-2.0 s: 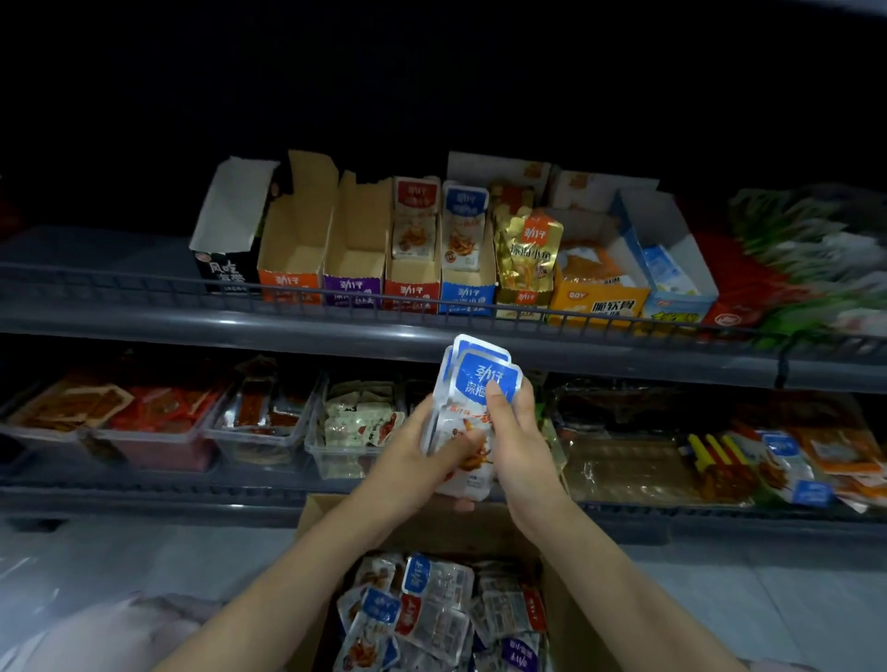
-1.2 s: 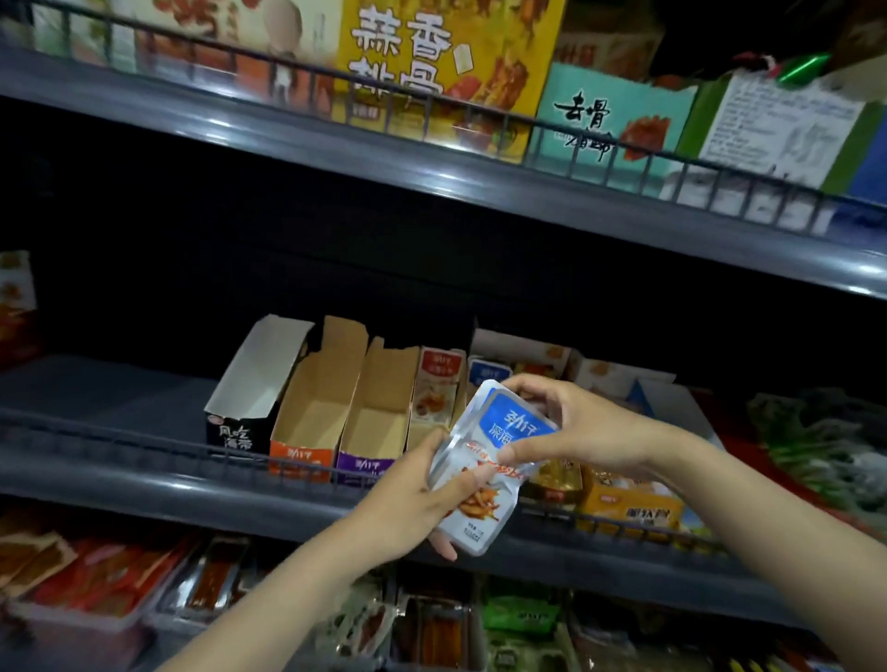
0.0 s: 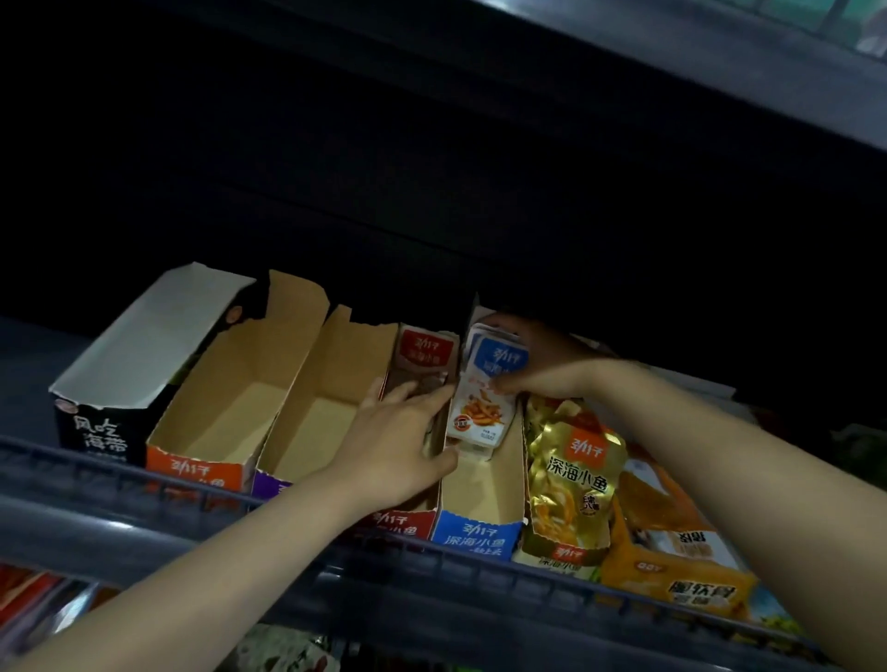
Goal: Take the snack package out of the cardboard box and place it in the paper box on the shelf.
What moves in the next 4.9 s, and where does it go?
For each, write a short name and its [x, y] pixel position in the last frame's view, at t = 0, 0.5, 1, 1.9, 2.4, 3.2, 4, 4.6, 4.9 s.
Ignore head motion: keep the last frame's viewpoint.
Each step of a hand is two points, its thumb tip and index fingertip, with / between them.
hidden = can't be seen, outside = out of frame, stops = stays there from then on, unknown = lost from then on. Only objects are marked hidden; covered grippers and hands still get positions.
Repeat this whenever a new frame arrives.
stack of blue-and-white snack packets: [486, 391] [478, 409] [477, 413] [474, 397] stops
left hand: [466, 441]/[461, 365] [467, 438]/[459, 367] [485, 472]/[473, 387] outside outside outside outside outside outside
right hand: [485, 385]/[476, 317] [474, 403]/[461, 328] [490, 387]/[493, 305] outside outside outside outside outside outside

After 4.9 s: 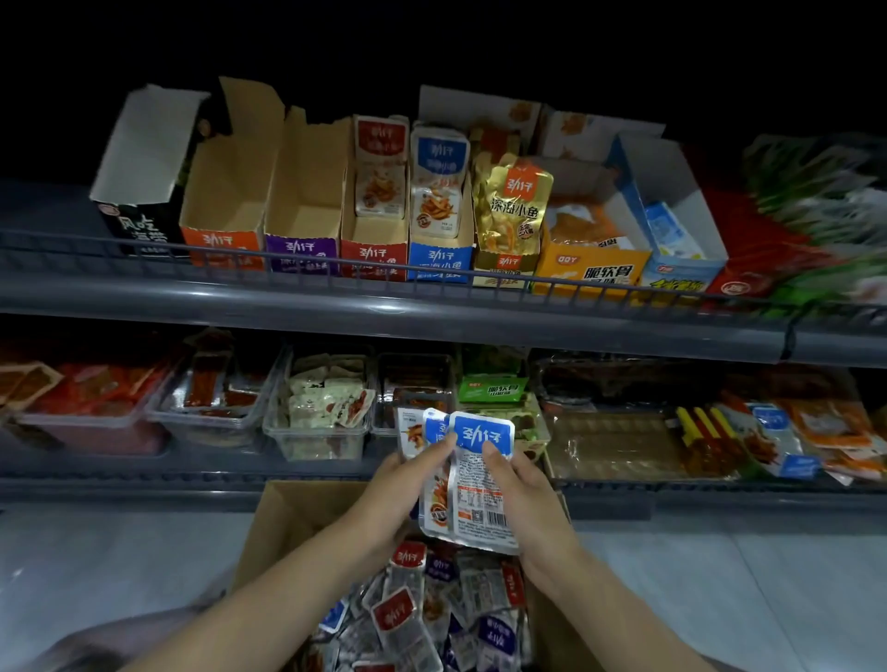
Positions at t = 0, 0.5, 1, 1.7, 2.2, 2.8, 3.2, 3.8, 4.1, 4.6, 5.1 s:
stack of blue-and-white snack packets: [464, 478] [450, 481] [459, 484] [459, 451] [467, 454] [462, 463] [447, 435] [432, 166] [466, 122] [446, 129] [437, 189]
left hand: [459, 437]/[467, 448] [454, 427]/[482, 444] [452, 438]/[466, 459] [414, 398]/[420, 410] [412, 426]/[391, 400] [465, 461]/[466, 432] [441, 431]/[446, 398] [428, 145]/[425, 128] [407, 122]/[405, 102] [414, 212]/[405, 157] [416, 212]/[409, 159]
right hand: [480, 442]/[464, 438] [473, 428]/[446, 428] [459, 470]/[445, 462] [477, 447]/[467, 433] [487, 437]/[485, 424] [462, 437]/[468, 408] [452, 399]/[462, 357] [431, 165]/[439, 81] [466, 116]/[488, 63] [446, 127]/[460, 64] [432, 185]/[422, 142]

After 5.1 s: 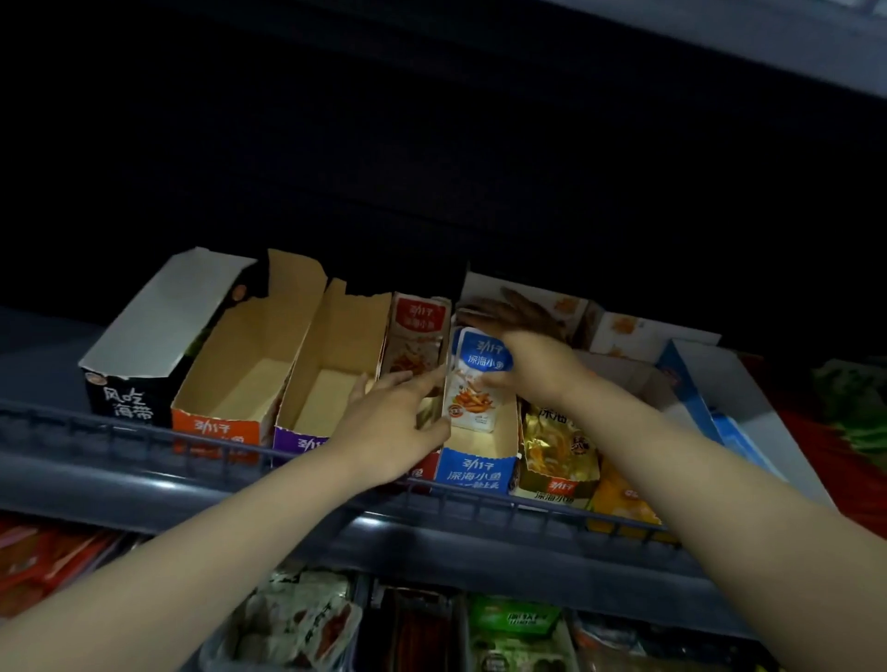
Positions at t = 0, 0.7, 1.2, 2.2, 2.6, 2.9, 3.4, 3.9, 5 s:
left hand: [454, 411]/[451, 349] [459, 411]/[453, 349] [390, 643]/[413, 572] outside outside outside outside outside outside
right hand: [471, 374]/[465, 327] [475, 378]/[473, 344] [488, 556]/[485, 456] outside outside outside outside outside outside

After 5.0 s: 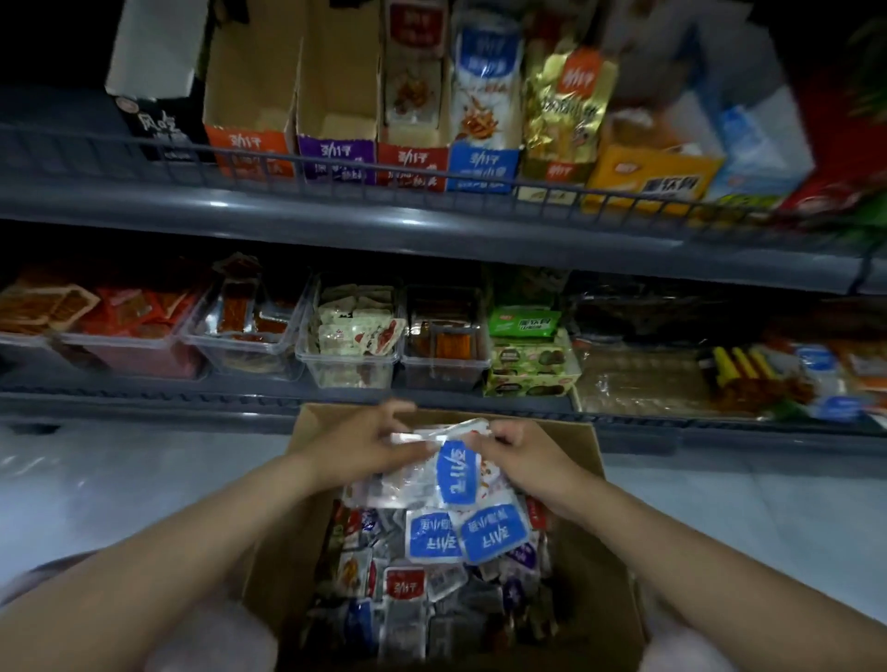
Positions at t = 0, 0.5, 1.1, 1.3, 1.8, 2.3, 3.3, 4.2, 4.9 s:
stack of blue-and-white snack packets: [446, 488] [492, 398] [494, 382] [511, 381] [491, 385] [497, 406] [507, 383] [498, 236] [543, 22]
left hand: [442, 444]/[429, 416] [504, 382]/[504, 378] [449, 342]/[469, 365] [440, 341]/[465, 363] [464, 353]/[485, 359] [476, 349]/[504, 394] [482, 348]/[499, 342] [511, 227]/[512, 161] [439, 40]/[427, 7]
right hand: [458, 434]/[474, 461] [547, 364]/[540, 352] [561, 353]/[551, 345] [590, 347]/[563, 337] [521, 387]/[543, 362] [527, 369]/[519, 365] [517, 357]/[516, 341] [524, 182]/[518, 130] outside

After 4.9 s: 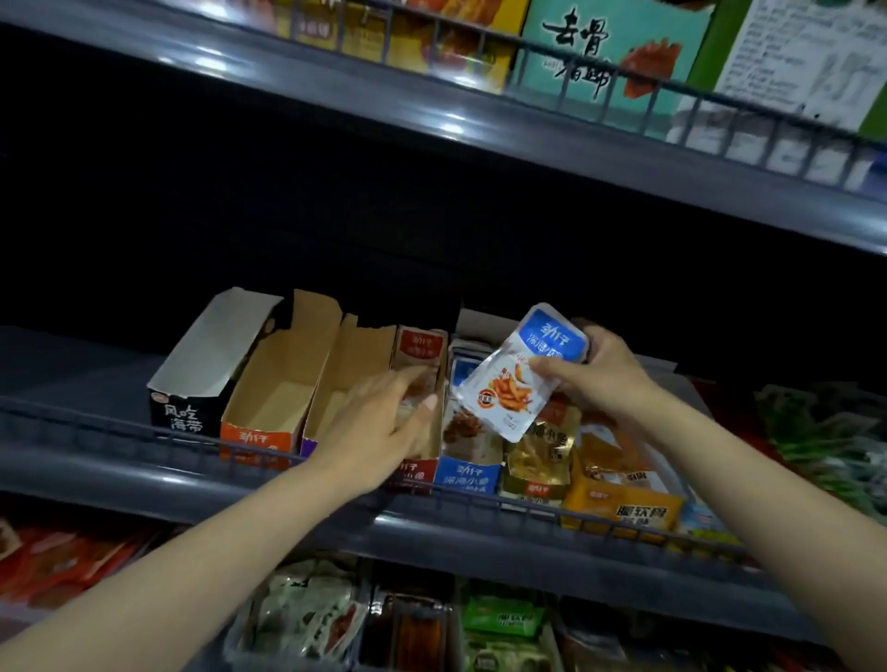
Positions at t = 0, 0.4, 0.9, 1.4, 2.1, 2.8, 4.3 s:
stack of blue-and-white snack packets: [520, 373] [478, 388] [470, 415] stops
left hand: [439, 398]/[432, 362] [439, 425]/[438, 387] [454, 466]/[458, 459] [453, 458]/[455, 419] outside outside outside
right hand: [529, 359]/[546, 343] [479, 375]/[486, 354] [465, 409]/[462, 351] [468, 400]/[469, 344] outside outside outside

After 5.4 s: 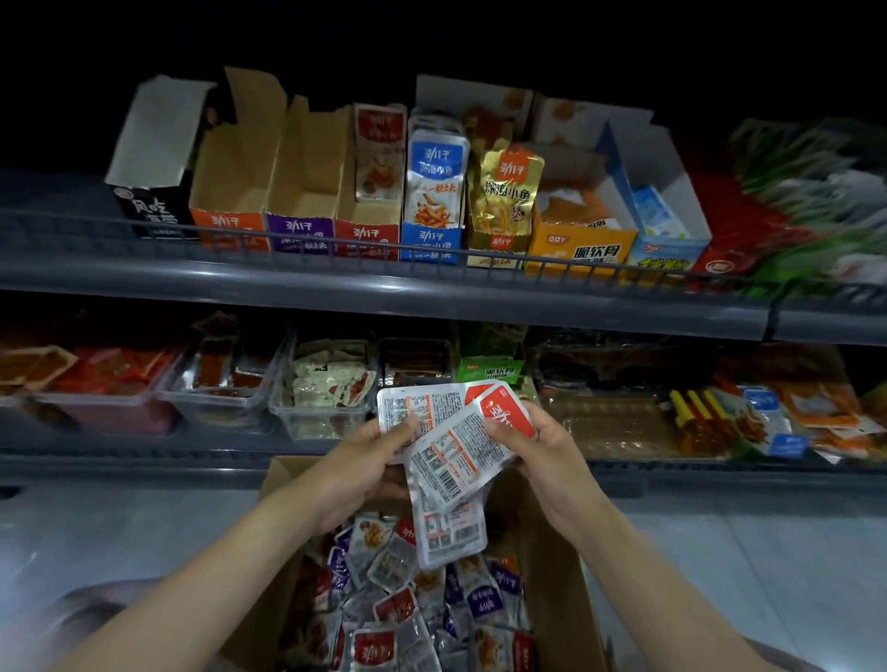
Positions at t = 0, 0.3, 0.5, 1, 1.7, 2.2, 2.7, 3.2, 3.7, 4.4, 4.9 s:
stack of red-and-white snack packets: [450, 461] [459, 451] [470, 439] [454, 464] [434, 421] [459, 424] [431, 332] [317, 99] [336, 68] [368, 123] [365, 153]
left hand: [424, 420]/[435, 434] [448, 451]/[435, 422] [448, 461]/[443, 415] [460, 459]/[446, 426] [441, 429]/[454, 432] [434, 402]/[449, 408] [423, 323]/[426, 303] [340, 142]/[345, 85] [340, 73]/[344, 44] [344, 177]/[343, 129] [341, 176]/[342, 126]
right hand: [483, 423]/[484, 405] [477, 417]/[467, 410] [505, 404]/[494, 398] [447, 434]/[444, 422] [474, 398]/[485, 381] [459, 416]/[458, 399] [447, 313]/[459, 279] [347, 140]/[345, 28] [363, 96]/[363, 38] [376, 128]/[361, 67] [373, 141]/[366, 100]

